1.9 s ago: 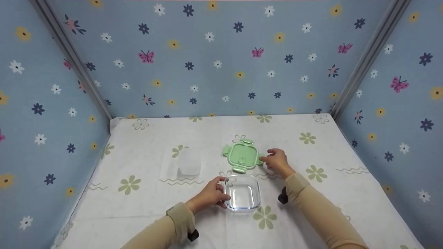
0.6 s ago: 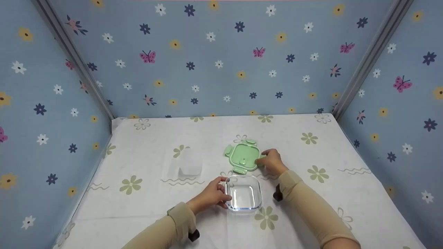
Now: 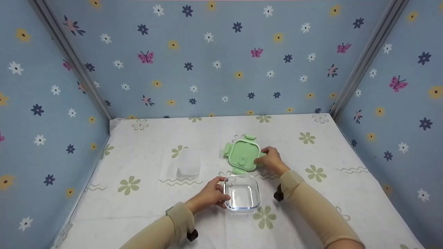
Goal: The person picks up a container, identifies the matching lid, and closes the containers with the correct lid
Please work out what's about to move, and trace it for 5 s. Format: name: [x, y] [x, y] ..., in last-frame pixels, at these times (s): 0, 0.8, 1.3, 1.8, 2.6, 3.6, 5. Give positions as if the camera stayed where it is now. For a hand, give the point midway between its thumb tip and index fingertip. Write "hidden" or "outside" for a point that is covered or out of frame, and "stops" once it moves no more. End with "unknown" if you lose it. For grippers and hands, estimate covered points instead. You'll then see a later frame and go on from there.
green plastic lid with clip flaps: [244, 155] [245, 153] [244, 150] [243, 149] [241, 154] [240, 161] [241, 170]
left hand: [225, 186] [224, 186] [225, 185] [220, 172] [217, 155] [219, 160] [222, 167]
right hand: [253, 154] [252, 153] [251, 151] [251, 149] [249, 153] [249, 158] [252, 163]

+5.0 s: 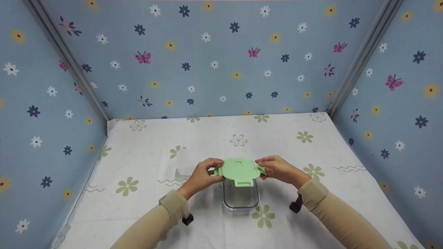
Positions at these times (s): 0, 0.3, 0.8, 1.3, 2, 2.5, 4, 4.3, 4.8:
green plastic lid with clip flaps: [239, 169] [240, 173] [240, 179] [241, 187] [241, 190] stops
left hand: [220, 167] [220, 168] [220, 175] [220, 182] [219, 185] [221, 184] [221, 174] stops
right hand: [251, 163] [250, 165] [251, 171] [251, 178] [251, 182] [251, 183] [248, 173] stops

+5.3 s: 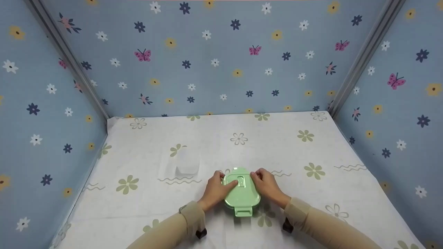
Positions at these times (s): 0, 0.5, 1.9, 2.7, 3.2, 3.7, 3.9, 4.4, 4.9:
right hand: [247, 172] [250, 176] [253, 181] stops

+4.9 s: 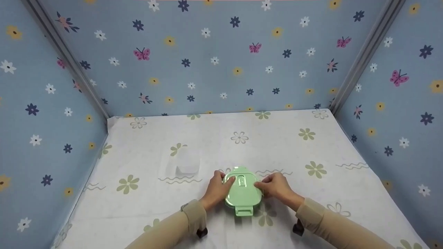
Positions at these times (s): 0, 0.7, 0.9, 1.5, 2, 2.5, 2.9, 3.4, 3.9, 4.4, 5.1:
left hand: [225, 174] [225, 174] [225, 174] [224, 174] [224, 174] [225, 174] [225, 174] [224, 174] [224, 174] [224, 178] [217, 182]
right hand: [252, 183] [253, 183] [252, 183] [251, 183] [248, 178] [242, 175] stops

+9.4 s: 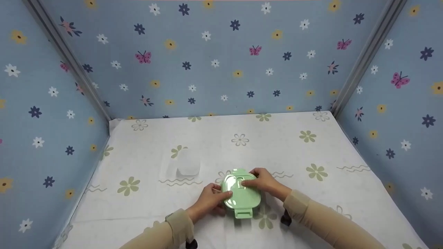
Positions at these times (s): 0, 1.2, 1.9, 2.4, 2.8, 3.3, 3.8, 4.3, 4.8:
left hand: [222, 187] [221, 170] [225, 165] [224, 164] [221, 168] [224, 171] stops
right hand: [240, 177] [250, 177] [251, 188] [251, 188] [253, 175] [250, 171] [251, 173] stops

